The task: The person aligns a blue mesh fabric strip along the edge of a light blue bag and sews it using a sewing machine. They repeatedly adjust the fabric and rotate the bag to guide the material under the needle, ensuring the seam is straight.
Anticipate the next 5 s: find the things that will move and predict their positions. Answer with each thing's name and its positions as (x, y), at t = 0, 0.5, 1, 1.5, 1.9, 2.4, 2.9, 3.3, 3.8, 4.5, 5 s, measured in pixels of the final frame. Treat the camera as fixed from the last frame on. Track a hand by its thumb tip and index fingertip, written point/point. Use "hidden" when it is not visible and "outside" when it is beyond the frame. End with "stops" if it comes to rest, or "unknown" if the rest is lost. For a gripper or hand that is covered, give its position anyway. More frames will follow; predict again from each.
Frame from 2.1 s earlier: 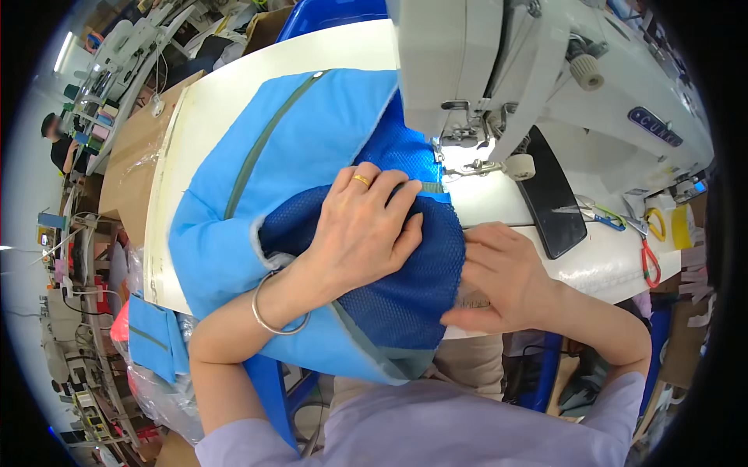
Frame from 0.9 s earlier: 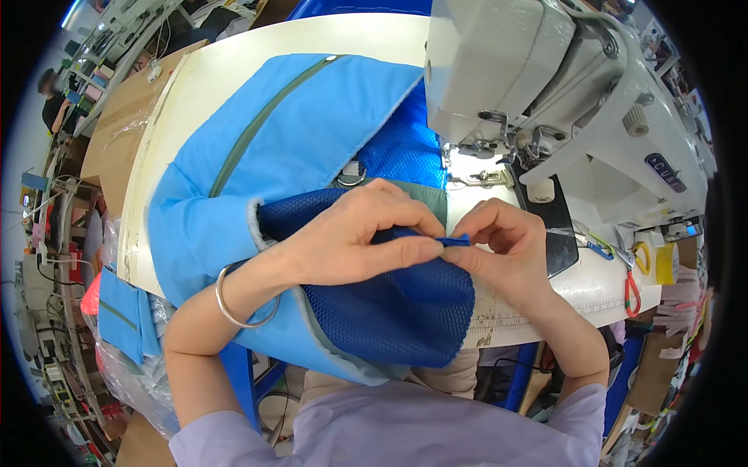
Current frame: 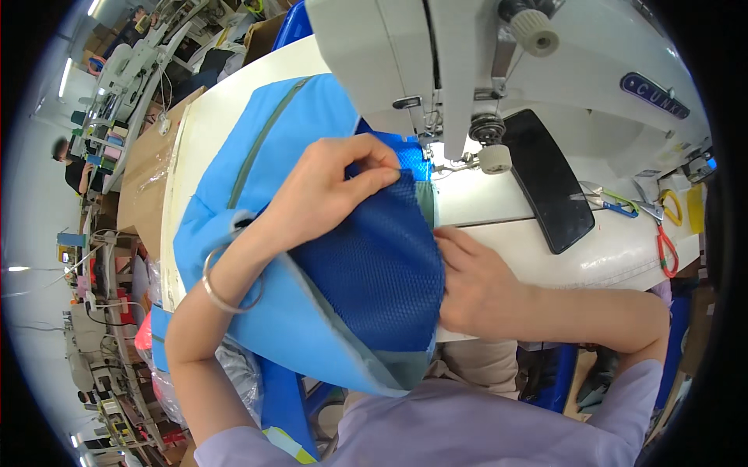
light blue zippered bag: (257, 198) (280, 218) (274, 203) (265, 203) (264, 191) (263, 195) (262, 196) (263, 197) (213, 261) (231, 267) (233, 254)
dark blue mesh and green fabric strip: (374, 263) (378, 253) (375, 261) (378, 258) (378, 256) (381, 244) (383, 240) (387, 236) (350, 253) (343, 240) (353, 231)
left hand: (391, 177)/(386, 172) (398, 183)/(397, 182) (385, 184)/(386, 176) (382, 202)/(412, 187) (389, 202)/(415, 186) (394, 187)/(415, 172) (401, 175)/(415, 168) (402, 175)/(417, 164) (339, 351)/(355, 313) (400, 284)/(416, 233) (390, 263)/(432, 261)
right hand: (437, 302)/(425, 279) (427, 312)/(429, 295) (428, 310)/(434, 296) (436, 310)/(436, 296) (434, 285)/(424, 257) (444, 265)/(430, 239) (450, 254)/(436, 229) (457, 252)/(440, 226) (414, 366)/(394, 341) (409, 382)/(401, 370) (426, 360)/(417, 346)

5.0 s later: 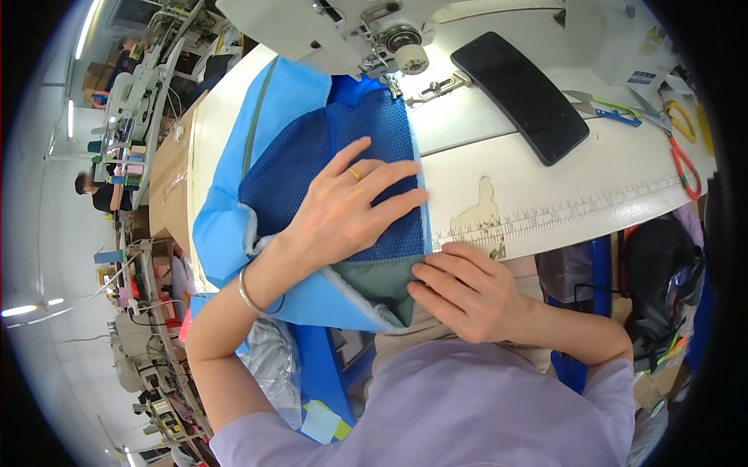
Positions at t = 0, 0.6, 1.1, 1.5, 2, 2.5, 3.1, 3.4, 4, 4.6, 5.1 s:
light blue zippered bag: (234, 210) (235, 204) (231, 199) (226, 201) (228, 212) (223, 221) (217, 227) (224, 229) (238, 188) (229, 206) (229, 205)
dark blue mesh and green fabric strip: (339, 175) (336, 167) (333, 161) (329, 162) (337, 193) (335, 186) (323, 188) (325, 190) (353, 208) (339, 179) (340, 184)
left hand: (383, 202)/(421, 193) (408, 205)/(392, 209) (394, 201)/(384, 204) (390, 197)/(382, 199) (418, 369)/(429, 347) (382, 278)/(396, 258) (376, 322)/(392, 305) (396, 325)/(410, 315) (392, 131)/(400, 132) (404, 317)/(404, 265) (371, 331)/(376, 292)
right hand: (432, 300)/(419, 283) (433, 299)/(420, 278) (436, 237)/(424, 207) (433, 208)/(417, 184) (430, 234)/(429, 223) (432, 240)/(431, 232) (396, 217)/(406, 215) (410, 229)/(407, 220) (427, 258)/(425, 240) (433, 259)/(434, 248) (434, 262)/(423, 241)

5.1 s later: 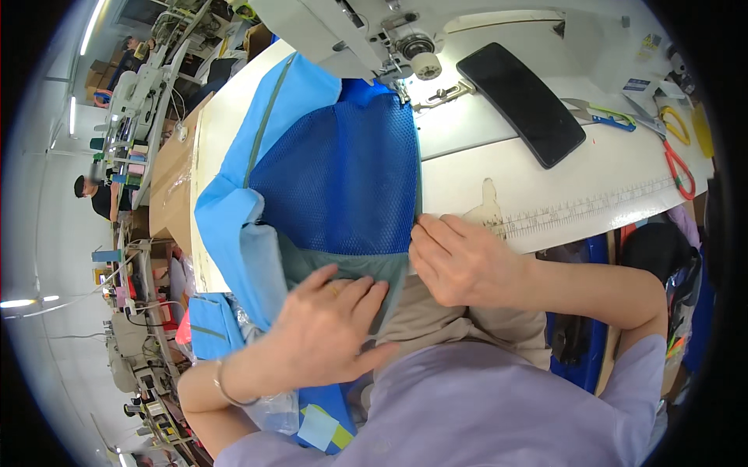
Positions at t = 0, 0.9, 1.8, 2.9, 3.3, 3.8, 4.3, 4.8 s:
light blue zippered bag: (234, 204) (241, 193) (235, 211) (250, 189) (252, 178) (249, 196) (258, 192) (266, 177)
dark blue mesh and green fabric strip: (345, 187) (336, 167) (330, 171) (330, 148) (323, 132) (353, 158) (340, 131) (327, 117)
left hand: (374, 332)/(380, 293) (386, 183)/(410, 167) (395, 191)/(414, 166) (403, 176)/(420, 149) (396, 143)/(412, 122) (396, 279)/(392, 254) (389, 193)/(412, 165) (390, 166)/(415, 144)
right hand: (436, 264)/(426, 243) (431, 275)/(427, 248) (438, 247)/(429, 229) (458, 195)/(435, 177) (444, 162)/(426, 145) (446, 204)/(431, 185) (451, 203)/(436, 185) (460, 185)/(440, 168)

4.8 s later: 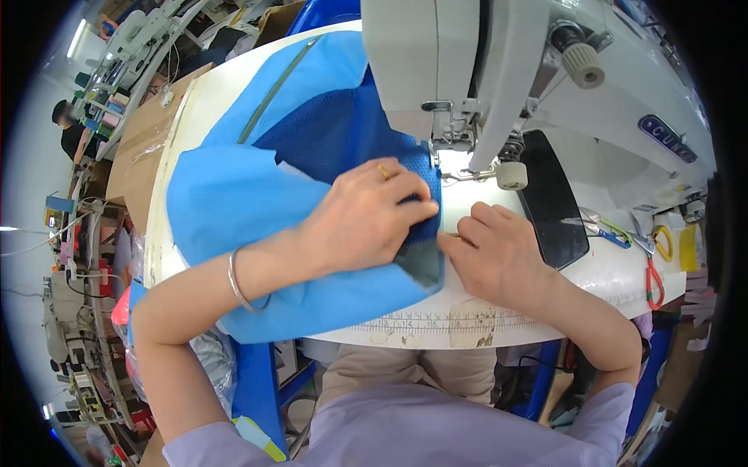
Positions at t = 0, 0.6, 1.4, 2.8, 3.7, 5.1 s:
light blue zippered bag: (257, 193) (308, 226) (214, 208) (255, 231) (256, 232) (232, 204)
dark blue mesh and green fabric strip: (345, 146) (363, 145) (356, 168) (360, 188) (346, 188) (329, 137)
left hand: (396, 221)/(429, 208) (295, 206)/(305, 195) (265, 264)/(285, 260) (399, 233)/(404, 198) (409, 210)/(413, 202) (418, 206)/(434, 187)
right hand: (458, 258)/(446, 238) (446, 226)/(441, 197) (373, 368)/(358, 359) (382, 356)/(375, 339) (409, 333)/(409, 307) (408, 310)/(404, 275)

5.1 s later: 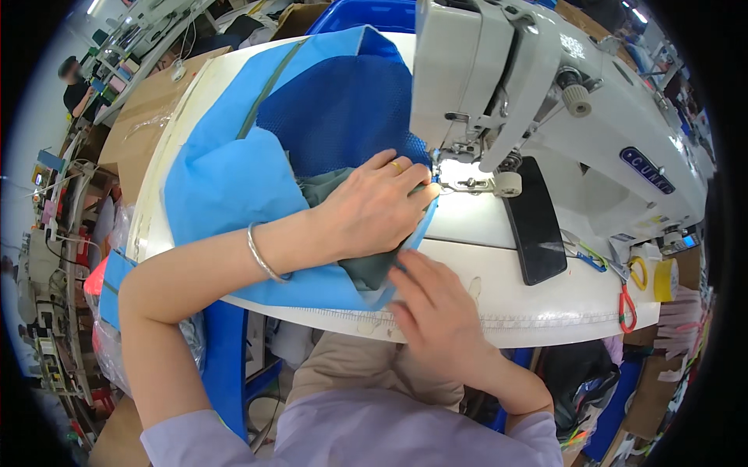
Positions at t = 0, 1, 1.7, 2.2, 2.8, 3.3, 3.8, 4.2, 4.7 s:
light blue zippered bag: (240, 181) (197, 293) (239, 244) (247, 243) (256, 233) (252, 218) (253, 224) (254, 220) (255, 239)
dark blue mesh and green fabric strip: (345, 134) (383, 234) (369, 224) (346, 239) (353, 253) (356, 256) (361, 257) (362, 254) (362, 241)
left hand: (415, 212)/(433, 195) (179, 185)/(218, 169) (367, 191)/(392, 159) (386, 152)/(386, 119) (389, 239)/(417, 215) (401, 196)/(426, 183) (404, 200)/(425, 173) (404, 197)/(423, 170) (390, 257)/(429, 238)
right hand: (395, 308)/(396, 272) (304, 464)/(297, 459) (341, 334)/(355, 305) (303, 368)/(316, 376) (312, 392)/(315, 397) (323, 388)/(323, 389) (335, 384)/(330, 382) (339, 387)/(332, 381) (337, 395)/(334, 385)

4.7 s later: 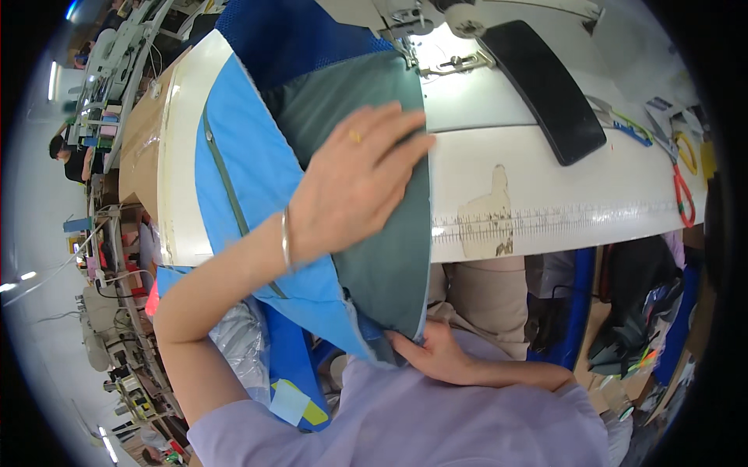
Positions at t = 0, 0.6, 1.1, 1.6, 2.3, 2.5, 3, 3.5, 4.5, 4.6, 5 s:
light blue zippered bag: (251, 198) (256, 209) (263, 199) (259, 166) (296, 218) (311, 205) (255, 255) (271, 230) (267, 244) (260, 254) (265, 264)
dark blue mesh and green fabric strip: (362, 163) (358, 151) (354, 122) (339, 79) (342, 87) (356, 87) (359, 154) (358, 159) (359, 164) (349, 197) (354, 150)
left hand: (395, 170)/(429, 136) (384, 194)/(423, 167) (396, 199)/(431, 172) (399, 118)/(419, 105) (202, 231)/(230, 254) (272, 284)/(288, 298) (291, 220)/(323, 210) (122, 223)/(124, 193) (355, 107)/(381, 80) (376, 147)/(410, 138) (395, 199)/(403, 202)
right hand: (386, 338)/(382, 327) (386, 345)/(381, 341) (397, 355)/(387, 347) (401, 308)/(386, 294) (448, 228)/(452, 198) (357, 233)/(369, 231) (395, 408)/(399, 405) (381, 355)/(371, 348) (360, 354)/(381, 345) (359, 359)/(386, 348) (370, 376)/(392, 357)

